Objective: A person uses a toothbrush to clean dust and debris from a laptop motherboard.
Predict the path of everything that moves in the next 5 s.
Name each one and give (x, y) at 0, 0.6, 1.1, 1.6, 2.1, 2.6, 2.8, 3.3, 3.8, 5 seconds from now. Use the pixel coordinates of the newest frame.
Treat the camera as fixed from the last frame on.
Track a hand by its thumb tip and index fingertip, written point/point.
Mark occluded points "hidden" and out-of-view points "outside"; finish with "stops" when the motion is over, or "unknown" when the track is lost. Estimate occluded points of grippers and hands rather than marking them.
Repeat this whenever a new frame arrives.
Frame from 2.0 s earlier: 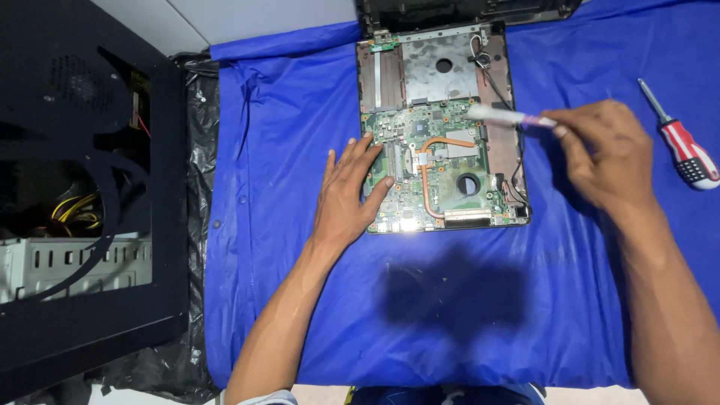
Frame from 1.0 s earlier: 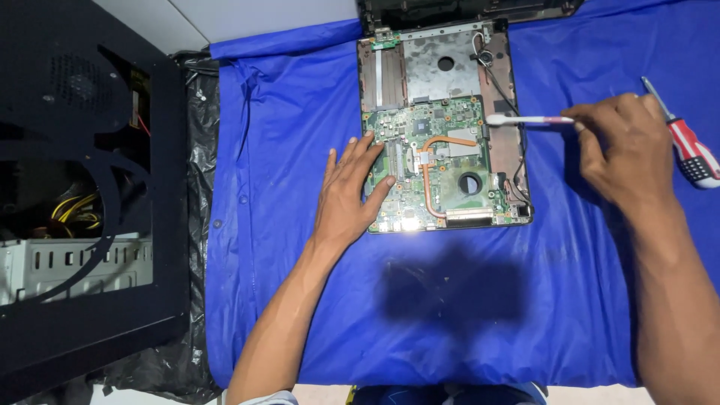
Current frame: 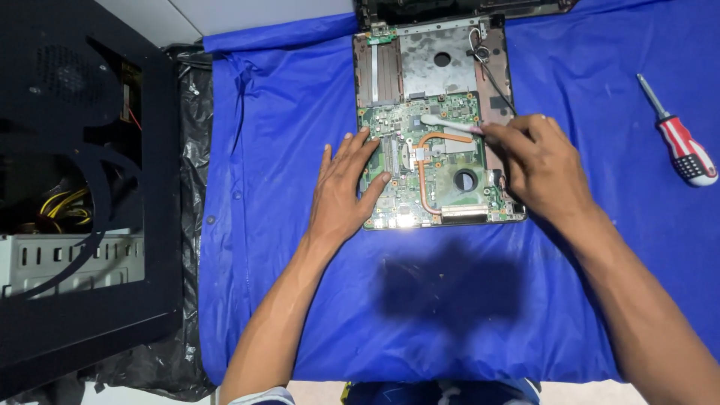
white and pink toothbrush: (477, 130) (482, 123) (413, 192) (350, 150) (357, 156) (335, 187) (345, 194) (326, 205) (356, 212) (332, 196)
left hand: (386, 177)/(377, 143) (386, 176)/(377, 143) (429, 213)/(425, 181) (346, 160)/(349, 149) (356, 164)/(350, 160) (332, 195)/(331, 187) (342, 200)/(341, 194) (325, 212)/(324, 204) (351, 220)/(354, 211) (328, 204)/(328, 201)
right hand: (508, 146)/(485, 126) (512, 128)/(493, 116) (446, 216)/(440, 209) (458, 177)/(460, 142) (460, 169)/(460, 137) (465, 164)/(460, 138) stops

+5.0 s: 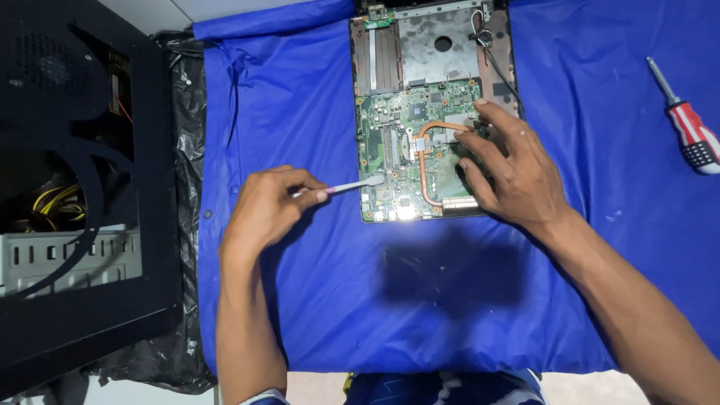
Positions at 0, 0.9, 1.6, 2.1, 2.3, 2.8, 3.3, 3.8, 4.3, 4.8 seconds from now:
white and pink toothbrush: (327, 190) (341, 194) (312, 203) (321, 209) (321, 219) (318, 184) (335, 143) (336, 143) (348, 146) (388, 176)
left hand: (323, 199)/(323, 195) (339, 201)/(339, 197) (307, 212)/(308, 205) (315, 218)/(317, 210) (314, 228)/(318, 220) (313, 195)/(313, 187) (332, 151)/(331, 146) (335, 152)/(334, 148) (343, 155)/(343, 151) (387, 185)/(388, 178)

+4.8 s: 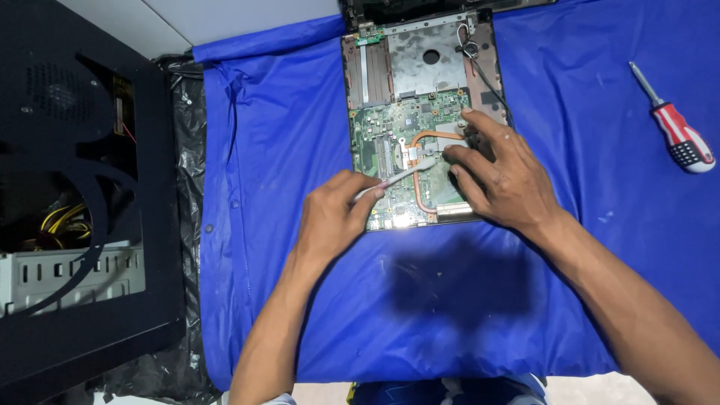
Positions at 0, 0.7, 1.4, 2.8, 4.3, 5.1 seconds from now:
white and pink toothbrush: (380, 186) (452, 137) (483, 119) (515, 119) (483, 118) (496, 113)
left hand: (380, 194)/(380, 188) (391, 192)/(384, 154) stops
right hand: (454, 163)/(449, 151) (485, 149)/(466, 131) (510, 121)/(500, 112) (540, 126)/(529, 110) (519, 126)/(499, 115) (533, 124)/(517, 117)

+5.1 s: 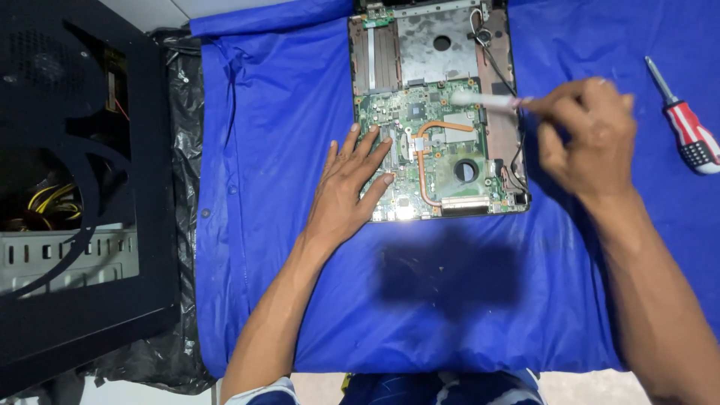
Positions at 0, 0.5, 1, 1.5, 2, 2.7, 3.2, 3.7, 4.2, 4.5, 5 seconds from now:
white and pink toothbrush: (512, 102) (528, 82) (516, 94) (508, 102) (514, 102) (540, 91) (549, 110) (520, 113) (521, 105) (502, 96) (469, 114)
right hand: (550, 114)/(534, 106) (551, 100)/(539, 88) (550, 107)/(535, 99) (541, 120)/(524, 104) (547, 113)/(531, 107) (579, 105)/(562, 94) (597, 114)/(575, 101) (564, 118)/(542, 110) (559, 118)/(542, 103) (544, 116)/(524, 106) (502, 127)/(485, 119)

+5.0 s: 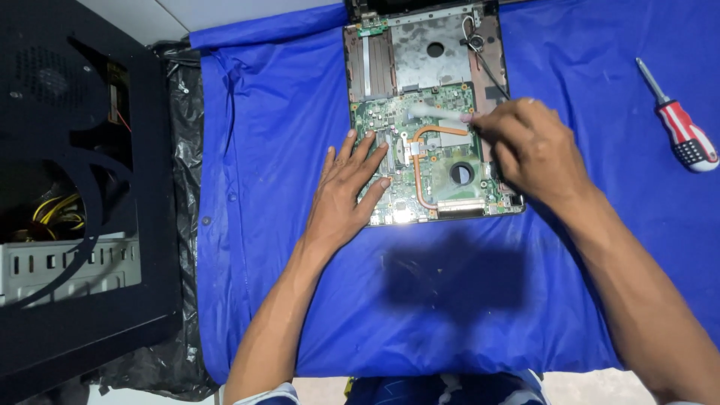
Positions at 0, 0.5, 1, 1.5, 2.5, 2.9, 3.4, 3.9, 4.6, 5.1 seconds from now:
white and pink toothbrush: (465, 117) (465, 102) (443, 128) (506, 160) (520, 192) (507, 203) (505, 174) (442, 215) (427, 177) (470, 136)
left hand: (387, 183)/(385, 148) (388, 184)/(385, 150) (389, 186)/(386, 151) (382, 186)/(383, 161) (381, 192)/(388, 160) (373, 185)/(380, 157) (373, 186)/(381, 158) (374, 186)/(381, 160) (370, 185)/(379, 160) (360, 191)/(376, 158)
right hand: (497, 129)/(480, 122) (485, 121)/(471, 109) (465, 131)/(452, 123) (523, 142)/(535, 149) (536, 149)/(552, 165) (518, 159)/(535, 180) (524, 131)/(548, 154) (439, 203)/(455, 188) (453, 185)/(442, 176) (492, 150)/(484, 138)

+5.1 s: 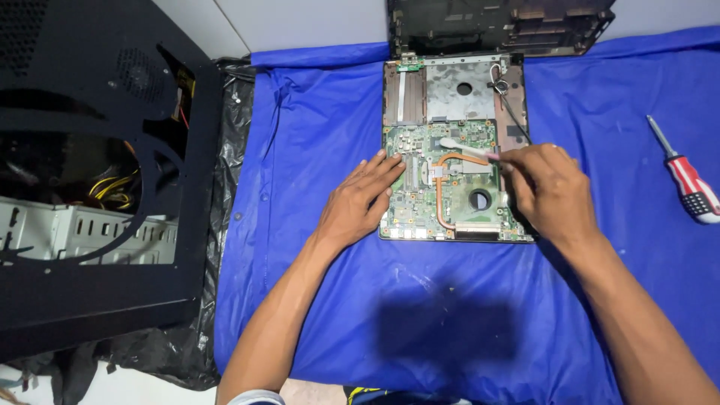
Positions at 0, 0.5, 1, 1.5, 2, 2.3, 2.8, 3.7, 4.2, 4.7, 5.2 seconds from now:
white and pink toothbrush: (492, 155) (538, 133) (517, 145) (520, 154) (536, 147) (519, 149) (499, 151) (550, 145) (562, 156) (538, 150) (537, 140)
right hand: (510, 169)/(504, 158) (566, 144)/(559, 134) (547, 155)/(539, 148) (550, 164)/(544, 156) (570, 158)/(564, 149) (547, 165)/(537, 154) (526, 168)/(516, 160) (579, 151)/(574, 142) (593, 164)/(586, 151) (564, 158)/(560, 150) (562, 153)/(557, 144)

